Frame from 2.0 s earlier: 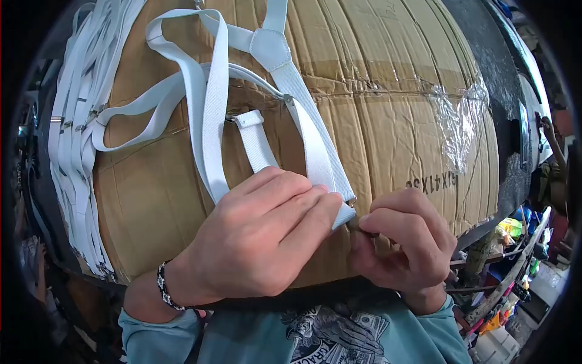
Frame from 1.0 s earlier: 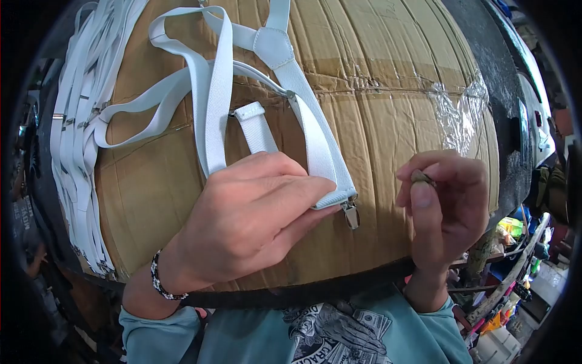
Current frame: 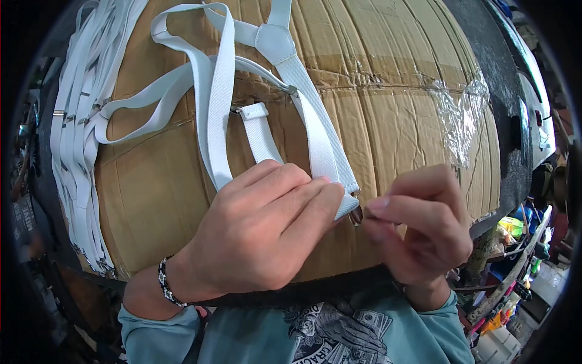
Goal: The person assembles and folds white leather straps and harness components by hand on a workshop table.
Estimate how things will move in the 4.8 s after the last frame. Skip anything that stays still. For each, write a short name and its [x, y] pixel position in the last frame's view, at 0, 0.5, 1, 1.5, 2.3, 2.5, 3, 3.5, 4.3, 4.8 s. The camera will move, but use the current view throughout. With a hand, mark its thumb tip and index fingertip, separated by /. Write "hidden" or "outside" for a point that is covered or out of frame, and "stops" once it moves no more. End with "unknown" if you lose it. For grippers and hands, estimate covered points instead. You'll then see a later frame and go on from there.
small brown hand tool: [371, 214] [369, 203] [345, 210] [378, 185] [396, 172] [372, 201] [355, 205] [341, 216] [360, 195] [379, 192]
left hand: [319, 214]/[333, 187] [305, 203]/[318, 176] [307, 213]/[321, 179] [305, 215]/[322, 183] [309, 208]/[325, 180] [311, 209]/[325, 184] [312, 212]/[325, 186] [306, 212]/[327, 185] [308, 215]/[329, 189] [316, 211]/[334, 189]
right hand: [365, 213]/[377, 196] [366, 211]/[373, 200] [348, 213]/[356, 199] [374, 193]/[384, 182] [389, 175]/[403, 167] [366, 198]/[380, 185] [350, 211]/[360, 193] [342, 213]/[353, 202] [356, 201]/[365, 190] [381, 179]/[398, 176]

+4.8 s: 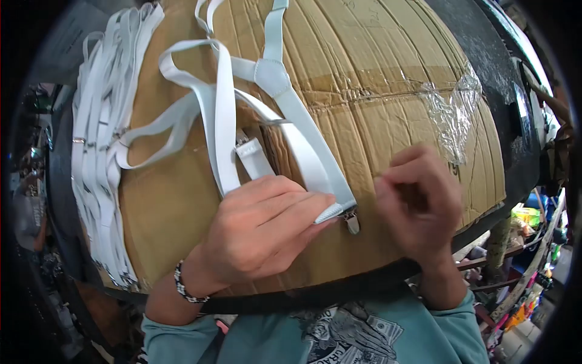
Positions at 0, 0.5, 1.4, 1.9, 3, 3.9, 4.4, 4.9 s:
white suspenders with metal clips: [226, 135] [229, 133] [214, 144] [218, 140] [220, 140] [240, 176] [287, 176] [306, 178]
small brown hand tool: [372, 195] [389, 190] [282, 207] hidden hidden [375, 168] [383, 191] [445, 149]
left hand: [319, 218]/[332, 196] [296, 220]/[311, 197] [254, 232]/[252, 213] [253, 232]/[252, 209] [258, 231]/[257, 214] [247, 252]/[240, 225] [303, 271]/[281, 233] [295, 255]/[258, 230]
right hand: [377, 184]/[391, 179] [380, 197]/[398, 183] [300, 208]/[282, 195] [282, 241]/[262, 229] [297, 221]/[283, 213] [393, 168]/[364, 141] [396, 196]/[373, 191] [448, 165]/[428, 150]

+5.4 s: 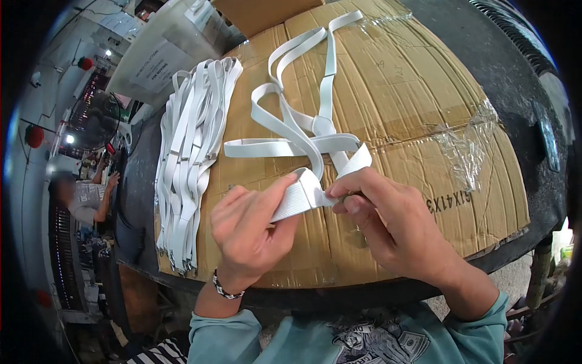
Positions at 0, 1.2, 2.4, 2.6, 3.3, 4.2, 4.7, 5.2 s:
white suspenders with metal clips: [305, 150] [310, 160] [320, 154] [322, 161] [326, 158] [323, 159] [325, 163] [327, 164]
small brown hand tool: [347, 197] [360, 182] [357, 176] [349, 186] [354, 196] [375, 193] [341, 232] [370, 222]
left hand: [292, 196]/[290, 170] [306, 210]/[317, 186] [325, 233]/[334, 213] [332, 247]/[352, 228] [327, 225]/[335, 207] [331, 228]/[337, 206] [333, 234]/[342, 211] [334, 230]/[340, 215]
right hand: [352, 207]/[346, 193] [365, 186]/[353, 181] [361, 181]/[349, 167] [350, 189]/[339, 177] [359, 200]/[346, 190] [375, 201]/[369, 185] [352, 236]/[344, 222] [372, 229]/[365, 210]

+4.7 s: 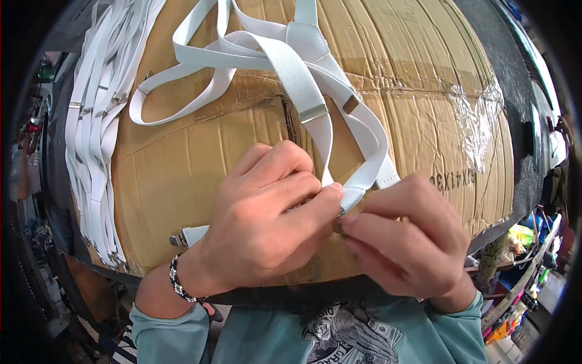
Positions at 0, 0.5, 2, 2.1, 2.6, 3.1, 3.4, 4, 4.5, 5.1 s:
small brown hand tool: [342, 227] [382, 208] [368, 211] [373, 209] [377, 199] [367, 207] [341, 221] [357, 210] [348, 213] [345, 217]
left hand: [315, 219]/[339, 188] [315, 212]/[332, 192] [317, 213]/[330, 197] [315, 214]/[328, 198] stops
right hand: [354, 229]/[355, 218] [379, 215]/[382, 193] [370, 214]/[367, 202] [373, 215]/[371, 202] [381, 209]/[380, 197] [372, 209]/[371, 199] [353, 218]/[350, 209] [362, 212]/[362, 201] [351, 218]/[351, 205] [351, 219]/[349, 208]

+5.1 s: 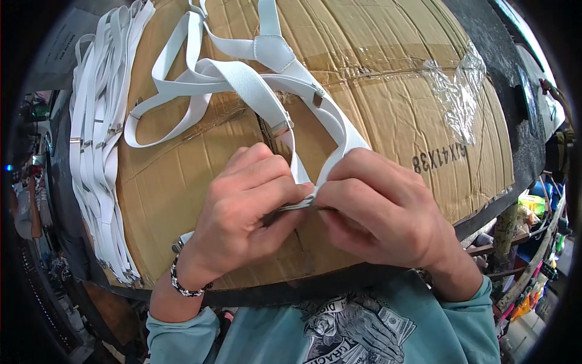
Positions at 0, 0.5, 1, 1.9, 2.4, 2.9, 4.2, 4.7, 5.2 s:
white suspenders with metal clips: [271, 113] [271, 113] [270, 113] [265, 115] [260, 118] [254, 118] [261, 106] [268, 102] [264, 104]
small brown hand tool: [322, 207] [322, 210] [343, 210] [336, 213] [323, 208] [328, 205] [340, 201] [334, 199] [348, 195]
left hand: [299, 209]/[303, 194] [297, 212]/[305, 196] [299, 210]/[303, 192] [306, 201]/[299, 191] [301, 208]/[302, 190] [299, 203]/[300, 190] [301, 199]/[317, 167] [300, 206]/[320, 169] [298, 205]/[320, 173]
right hand: [331, 209]/[321, 198] [332, 213]/[321, 201] [347, 211]/[341, 198] [345, 212]/[337, 200] [327, 210]/[320, 199] [326, 210]/[322, 197] [342, 206]/[341, 191] [336, 206]/[332, 188] [349, 200]/[346, 184]

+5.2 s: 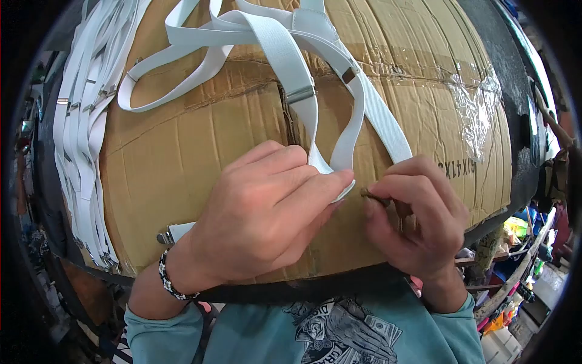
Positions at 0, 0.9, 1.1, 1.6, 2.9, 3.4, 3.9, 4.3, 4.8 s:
white suspenders with metal clips: [296, 82] [297, 82] [297, 83] [295, 82] [298, 84] [300, 84] [297, 84] [295, 84] [309, 80]
small brown hand tool: [375, 197] [351, 202] [359, 205] [352, 201] [364, 201] [352, 199] [341, 198] [332, 197] [375, 184]
left hand: [316, 200]/[352, 169] [312, 207]/[348, 175] [320, 208]/[356, 178] [314, 209]/[344, 177] [319, 210]/[344, 179] [314, 210]/[345, 181] [310, 210]/[336, 184] [311, 208]/[333, 183] [306, 212]/[329, 171]
right hand: [372, 201]/[377, 185] [350, 206]/[355, 188] [357, 207]/[361, 191] [352, 202]/[358, 190] [363, 201]/[367, 187] [362, 212]/[367, 194] [369, 203]/[374, 180] [344, 209]/[343, 190] [372, 188]/[380, 171]

